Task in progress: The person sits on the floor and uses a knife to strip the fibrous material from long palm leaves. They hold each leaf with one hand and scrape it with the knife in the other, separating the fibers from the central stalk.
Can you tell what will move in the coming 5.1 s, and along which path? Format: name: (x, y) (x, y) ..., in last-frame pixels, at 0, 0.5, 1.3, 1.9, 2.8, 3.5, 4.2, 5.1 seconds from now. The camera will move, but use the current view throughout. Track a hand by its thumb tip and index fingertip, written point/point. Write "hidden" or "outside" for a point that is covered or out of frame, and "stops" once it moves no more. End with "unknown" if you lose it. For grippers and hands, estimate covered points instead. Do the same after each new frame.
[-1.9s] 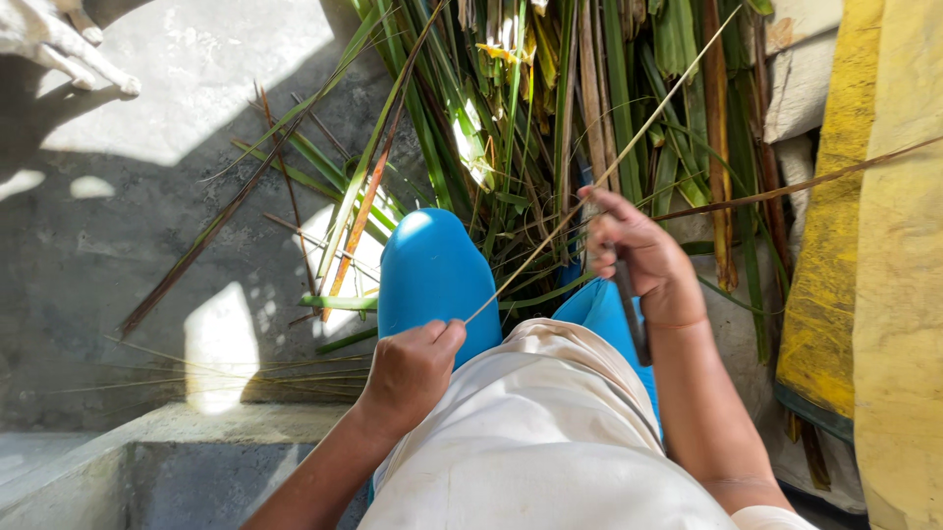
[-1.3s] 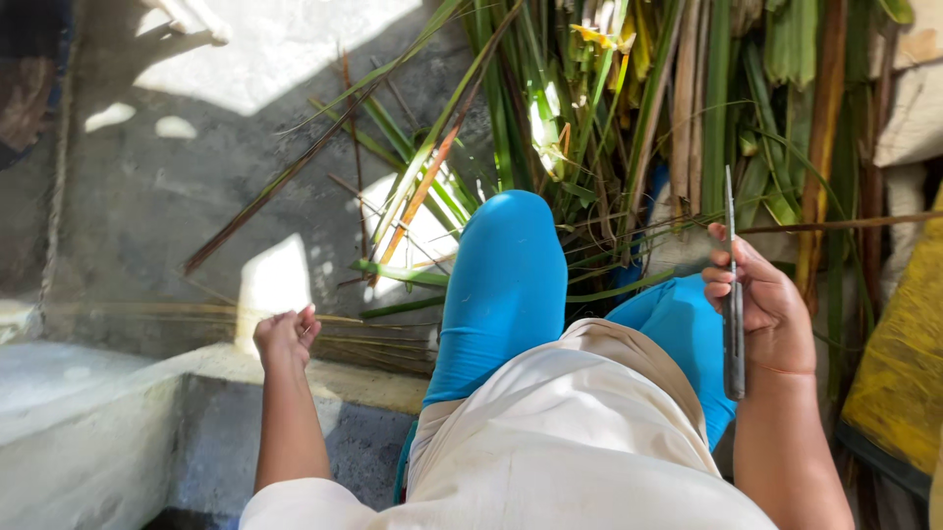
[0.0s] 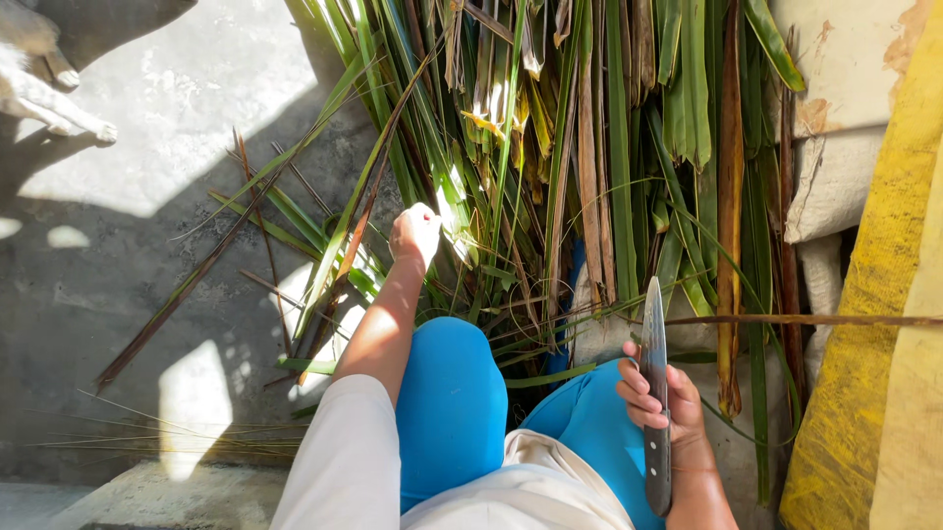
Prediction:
knife with dark handle: (656, 395) (655, 395) (855, 529) (597, 432) (513, 403) (506, 429) (527, 406) (557, 380)
long green palm leaf: (417, 110) (435, 123) (541, 356) (324, 471) (467, 381) (447, 389) outside (351, 315)
left hand: (428, 223)/(434, 225) (468, 226)/(473, 232) (690, 469)/(691, 430) (506, 363)/(515, 349) (483, 372)/(497, 381) (453, 381)/(463, 397) (433, 405)/(432, 410) (539, 478)/(537, 487)
right hand: (669, 371)/(623, 349) (666, 370)/(622, 349) (755, 499)/(789, 488) (597, 405)/(606, 374) (497, 391)/(496, 371) (484, 419)/(485, 351) (495, 348)/(503, 334) (540, 359)/(520, 348)

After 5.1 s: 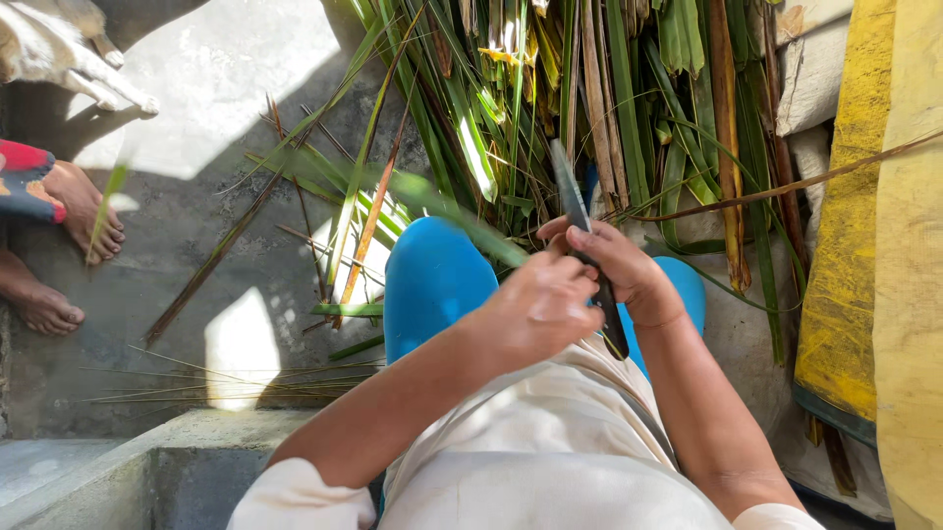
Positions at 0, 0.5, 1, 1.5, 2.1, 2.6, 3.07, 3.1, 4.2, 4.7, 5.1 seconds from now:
knife with dark handle: (586, 250) (630, 202) (584, 277) (588, 274) (585, 270) (652, 276) (588, 274) (586, 275) (627, 271) (630, 262) (575, 265)
long green palm leaf: (405, 191) (652, 99) (617, 107) (602, 107) (577, 81) (577, 76) (596, 78) (596, 77) (587, 62) (587, 44) (591, 72)
left hand: (580, 315)/(579, 322) (547, 273)/(555, 285) (529, 248)/(532, 253) (530, 262)/(533, 268) (522, 246)/(529, 242) (535, 223)/(531, 215) (546, 220)/(552, 218) (544, 223)/(550, 222) (524, 207)/(523, 199) (556, 183)/(560, 185) (545, 213)/(552, 221)
right hand: (571, 229)/(550, 230) (612, 177)/(607, 178) (565, 256)/(562, 227) (571, 236)/(562, 208) (575, 242)/(568, 217) (652, 247)/(627, 227) (576, 250)/(567, 225) (572, 250)/(563, 223) (619, 245)/(602, 219) (628, 234)/(604, 219) (563, 241)/(553, 208)

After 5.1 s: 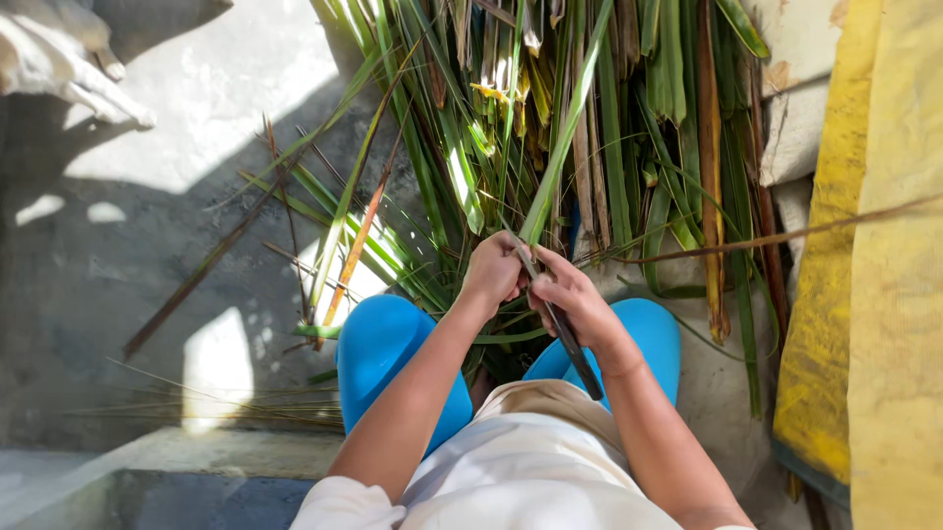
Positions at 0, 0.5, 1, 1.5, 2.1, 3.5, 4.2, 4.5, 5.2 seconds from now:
knife with dark handle: (551, 305) (557, 285) (512, 322) (523, 353) (513, 323) (539, 319) (532, 345) (513, 335) (593, 284)
long green palm leaf: (570, 118) (548, 211) (513, 172) (502, 216) (474, 265) (483, 288) (462, 297) stops
left hand: (524, 250)/(531, 258) (479, 354)/(482, 347) (481, 297)/(485, 292) (458, 323)/(467, 323) (446, 351)/(453, 339) (454, 348)/(460, 337) (456, 323)/(465, 325) (454, 320)/(462, 324) (326, 388)/(340, 391)
right hand: (539, 281)/(532, 246) (548, 256)/(544, 232) (496, 294)/(493, 257) (496, 312)/(481, 275) (490, 310)/(491, 262) (519, 290)/(507, 252) (501, 312)/(479, 281) (494, 313)/(475, 278) (573, 253)/(566, 224)

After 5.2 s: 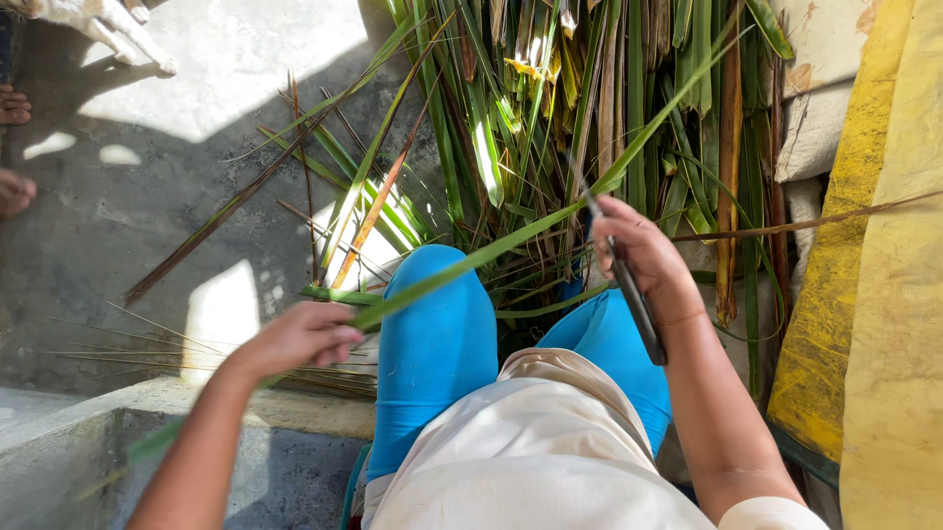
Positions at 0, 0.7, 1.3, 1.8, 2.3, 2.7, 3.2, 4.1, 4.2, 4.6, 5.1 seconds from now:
knife with dark handle: (616, 258) (591, 268) (606, 250) (542, 306) (541, 289) (535, 296) (558, 264) (555, 278) (537, 293) (580, 277) (559, 299)
long green palm leaf: (494, 250) (543, 203) (564, 163) (562, 147) (560, 165) (546, 174) (497, 266) (509, 263) (499, 260) (509, 262) (516, 250)
narrow green leaf strip: hidden hidden hidden hidden hidden hidden (536, 281) (495, 321) (484, 330) (503, 304) (499, 364)
left hand: (353, 332)/(364, 339) (475, 294)/(481, 290) (466, 286)/(473, 294) (492, 283)/(502, 294) (501, 271)/(502, 266) (492, 267)/(496, 277) (463, 300)/(473, 303) (485, 287)/(492, 285) (495, 265)/(505, 270) (487, 274)/(489, 291) (504, 258)/(510, 264)
right hand: (600, 226)/(594, 198) (565, 219)/(542, 190) (586, 217)/(580, 186) (516, 282)/(513, 247) (517, 269)/(512, 239) (511, 281)/(509, 234) (542, 240)/(542, 205) (537, 256)/(529, 216) (522, 272)/(514, 229) (559, 243)/(548, 204) (544, 273)/(527, 231)

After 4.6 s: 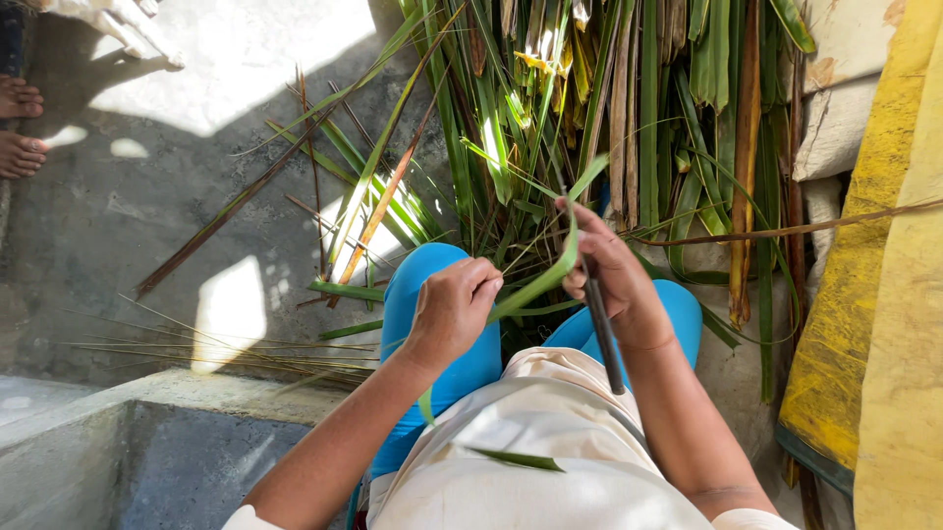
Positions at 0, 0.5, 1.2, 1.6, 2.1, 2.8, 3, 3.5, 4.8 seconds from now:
knife with dark handle: (588, 277) (566, 299) (561, 303) (718, 197) (555, 291) (549, 313) (572, 285) (554, 323) (594, 272)
long green palm leaf: (516, 261) (523, 249) (516, 244) (562, 194) (609, 179) (587, 124) (583, 143) (581, 162) (562, 214)
narrow green leaf strip: (508, 306) (505, 369) (632, 394) stops
left hand: (493, 273)/(495, 291) (510, 257)/(516, 263) (498, 245)/(509, 251) (397, 271)/(401, 279) (481, 268)/(490, 262) (495, 277)/(503, 287) (501, 296)/(507, 311) (494, 303)/(504, 313) (490, 313)/(494, 328)
right hand: (567, 242)/(556, 201) (551, 273)/(535, 229) (545, 277)/(521, 227) (707, 161)/(708, 122) (542, 265)/(517, 217) (532, 294)/(507, 247) (552, 259)/(529, 223) (541, 298)/(516, 256) (580, 246)/(557, 207)

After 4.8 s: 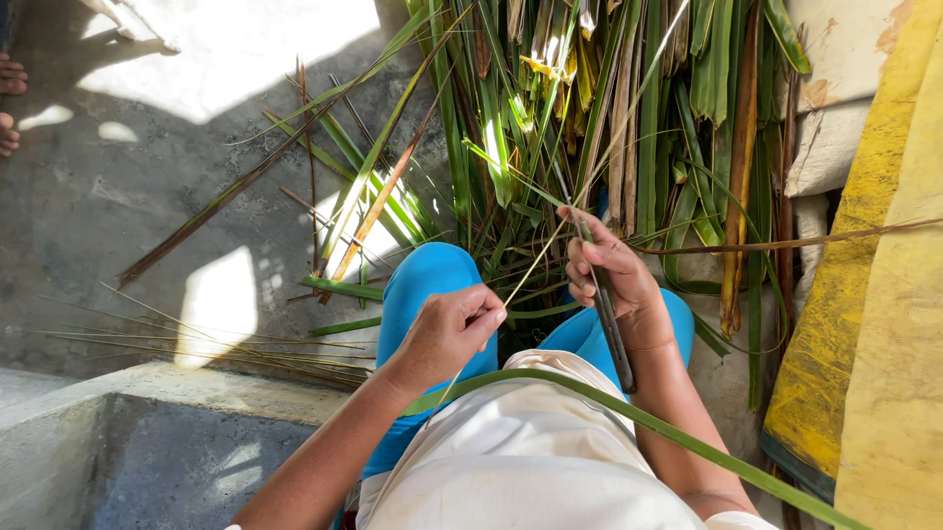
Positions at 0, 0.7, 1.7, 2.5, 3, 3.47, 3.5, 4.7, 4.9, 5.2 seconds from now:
knife with dark handle: (595, 277) (624, 276) (681, 245) (619, 304) (656, 297) (642, 290) (643, 289) (585, 217) (644, 216) (642, 198)
long green palm leaf: (567, 218) (561, 246) (26, 271) hidden hidden hidden hidden hidden hidden hidden
narrow green leaf strip: (641, 417) (641, 417) (641, 417) (641, 417) (641, 417) (641, 417) (641, 417) (641, 417) (688, 387) (607, 356)
broad green palm leaf: hidden hidden hidden hidden hidden (437, 80) (438, 78) (548, 91) (634, 87) (646, 77)
left hand: (493, 313)/(496, 328) (413, 404)/(415, 413) (171, 413)/(168, 411) (448, 320)/(457, 298) (470, 230)/(484, 229) (447, 201)/(444, 203) (449, 203)/(448, 205) (545, 144)/(543, 121) (534, 348)/(528, 303) (562, 346)/(569, 322)
right hand: (583, 250)/(561, 210) (615, 237)/(594, 198) (677, 220)/(666, 184) (606, 260)/(593, 243) (659, 265)/(630, 238) (644, 263)/(615, 238) (644, 263)/(615, 237) (556, 215)/(571, 184) (621, 213)/(637, 188) (631, 195)/(642, 172)

